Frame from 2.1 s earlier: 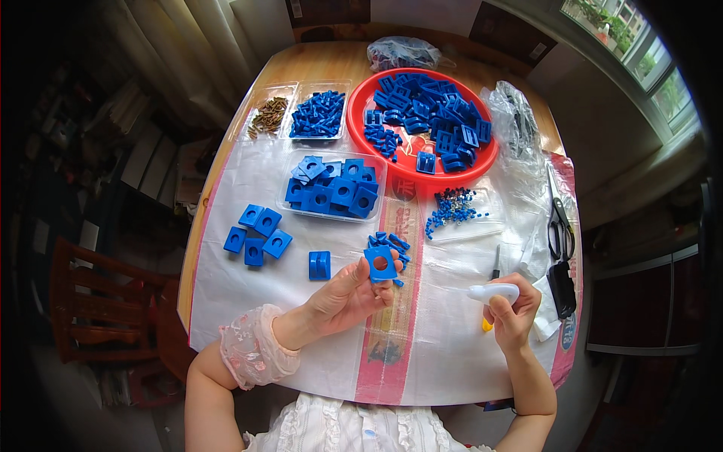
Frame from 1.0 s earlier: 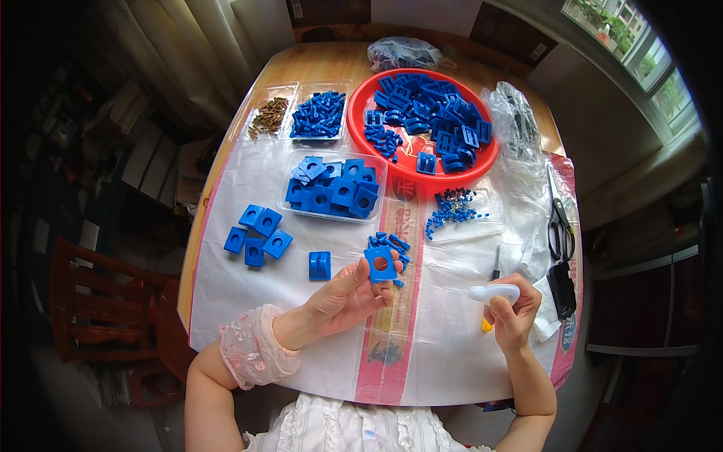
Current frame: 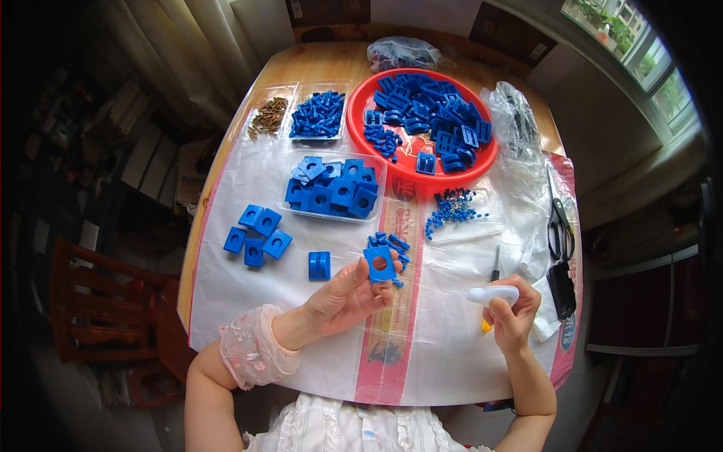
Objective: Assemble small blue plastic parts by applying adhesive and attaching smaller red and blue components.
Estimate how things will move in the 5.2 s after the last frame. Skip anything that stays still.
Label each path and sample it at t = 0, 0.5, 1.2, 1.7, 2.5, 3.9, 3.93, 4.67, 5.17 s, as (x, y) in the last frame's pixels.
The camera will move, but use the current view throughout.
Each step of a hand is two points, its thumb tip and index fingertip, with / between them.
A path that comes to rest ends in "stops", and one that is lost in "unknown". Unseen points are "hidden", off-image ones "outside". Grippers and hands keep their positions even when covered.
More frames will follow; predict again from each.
white glue bottle with thin nozzle: (495, 295) (494, 296) (495, 294) (496, 294) (496, 295) (510, 289) stops
right hand: (495, 298)/(490, 295) (495, 298)/(489, 297) (497, 297)/(491, 294) (497, 296)/(492, 293) (497, 298)/(491, 295) (513, 293)/(506, 286) stops

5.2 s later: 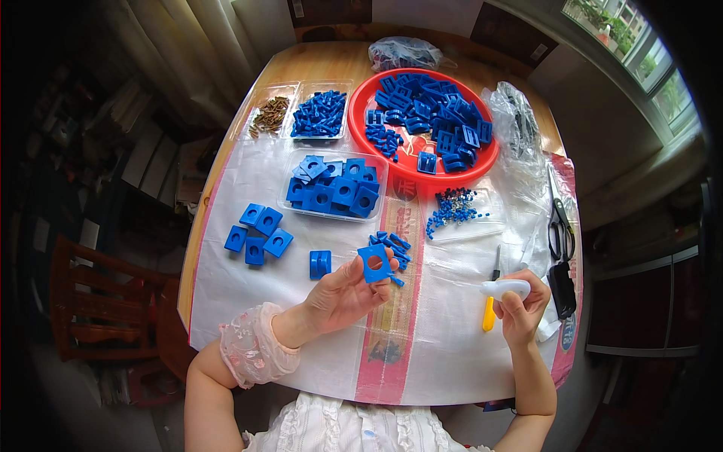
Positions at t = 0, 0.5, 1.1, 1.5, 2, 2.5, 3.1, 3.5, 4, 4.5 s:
blue square plastic piece with round hole: (375, 262) (375, 262) (375, 263) (375, 263) (375, 263) (375, 263) (375, 264) (377, 265) (385, 277) (388, 280)
white glue bottle with thin nozzle: (506, 289) (506, 290) (505, 289) (505, 290) (507, 291) (508, 291) (508, 290) (515, 276) (501, 287) (498, 290)
right hand: (508, 293)/(502, 287) (508, 293)/(502, 288) (508, 291)/(502, 288) (507, 292)/(502, 288) (509, 294)/(502, 289) (509, 297)/(503, 289) (512, 295)/(504, 288) (523, 281)/(509, 275) (501, 291)/(495, 283) (499, 292)/(492, 286)

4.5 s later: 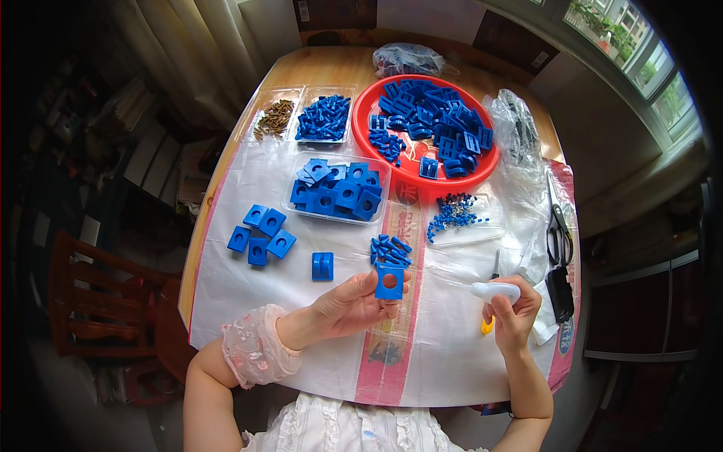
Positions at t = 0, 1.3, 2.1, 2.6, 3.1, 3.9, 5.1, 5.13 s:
white glue bottle with thin nozzle: (497, 293) (498, 292) (507, 285) (545, 257) (560, 244) (526, 229) stops
right hand: (498, 294)/(491, 289) (499, 296)/(491, 291) (513, 290)/(501, 282) (541, 260)/(545, 243) (553, 245)/(560, 238) (523, 230)/(532, 229) (447, 330)/(470, 258) (427, 337)/(445, 262)

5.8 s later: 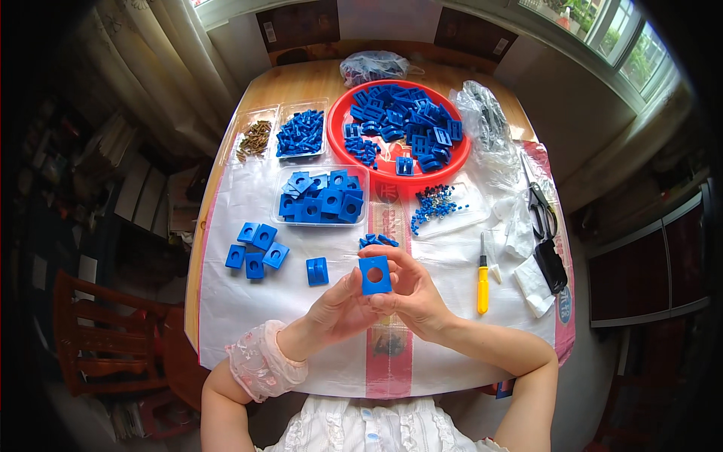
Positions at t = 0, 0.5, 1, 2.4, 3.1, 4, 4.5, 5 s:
blue square plastic piece with round hole: (375, 275) (376, 275) (381, 269) (372, 266) (374, 262) (368, 255) stops
white glue bottle with thin nozzle: (504, 208) (504, 208) (504, 208) (504, 208) (509, 214) (476, 256) stops
left hand: (353, 266)/(393, 268) (354, 265)/(394, 268) (352, 256)/(387, 261) (351, 255)/(388, 260) (354, 253)/(385, 257) (345, 247)/(381, 248) unknown
right hand: (372, 304)/(367, 251) (374, 303)/(368, 256) (377, 296)/(374, 248) (532, 225)/(549, 213) (501, 217)/(509, 215) (482, 258)/(479, 253) stops

